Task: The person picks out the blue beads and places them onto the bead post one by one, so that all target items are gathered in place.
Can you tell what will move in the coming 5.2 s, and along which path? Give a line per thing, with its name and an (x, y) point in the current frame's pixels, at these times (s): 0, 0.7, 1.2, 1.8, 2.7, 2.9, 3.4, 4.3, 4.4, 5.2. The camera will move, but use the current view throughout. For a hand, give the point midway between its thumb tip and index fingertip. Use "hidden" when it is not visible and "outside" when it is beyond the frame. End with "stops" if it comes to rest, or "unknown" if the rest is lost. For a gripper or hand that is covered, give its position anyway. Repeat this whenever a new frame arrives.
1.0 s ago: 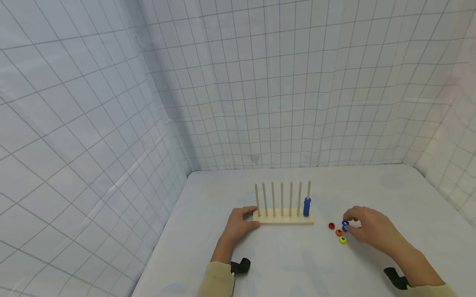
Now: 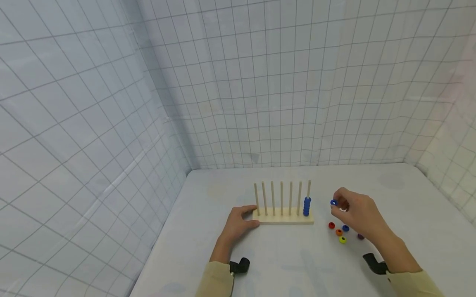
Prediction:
blue bead: (334, 202) (325, 190) (317, 183) (311, 181) (311, 180) (311, 180) (311, 182) (310, 182) (310, 183) (309, 188)
right hand: (325, 206) (317, 194) (310, 186) (304, 183) (302, 183) (302, 183) (302, 185) (301, 184) (301, 185) (300, 188)

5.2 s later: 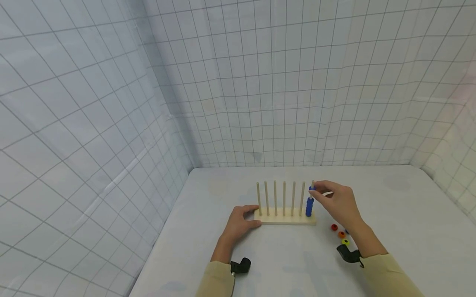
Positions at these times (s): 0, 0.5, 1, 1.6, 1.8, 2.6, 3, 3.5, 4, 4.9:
right hand: (303, 189) (303, 193) (302, 195) (302, 199) (303, 200) (328, 211) (333, 218) (336, 223) (338, 229) (339, 229)

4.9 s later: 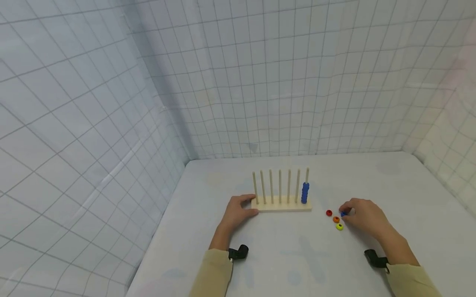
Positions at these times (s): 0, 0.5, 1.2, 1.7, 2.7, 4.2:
blue bead: (344, 214) (345, 213) (347, 208) (351, 203) (350, 191) (325, 178)
right hand: (333, 216) (335, 215) (337, 211) (340, 205) (340, 192) (314, 178)

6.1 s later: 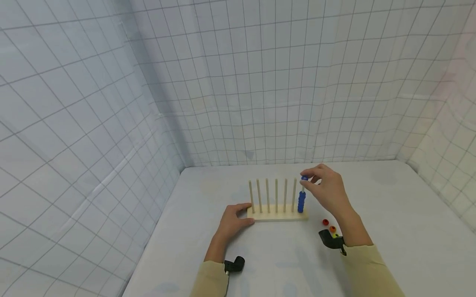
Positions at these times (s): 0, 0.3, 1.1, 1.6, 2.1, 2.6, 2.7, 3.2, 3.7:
blue bead: (304, 178) (305, 179) (305, 182) (305, 185) (304, 183) (304, 186) (304, 186) (303, 190) (304, 190)
right hand: (294, 179) (294, 179) (293, 183) (294, 185) (293, 185) (293, 187) (293, 188) (293, 191) (291, 191)

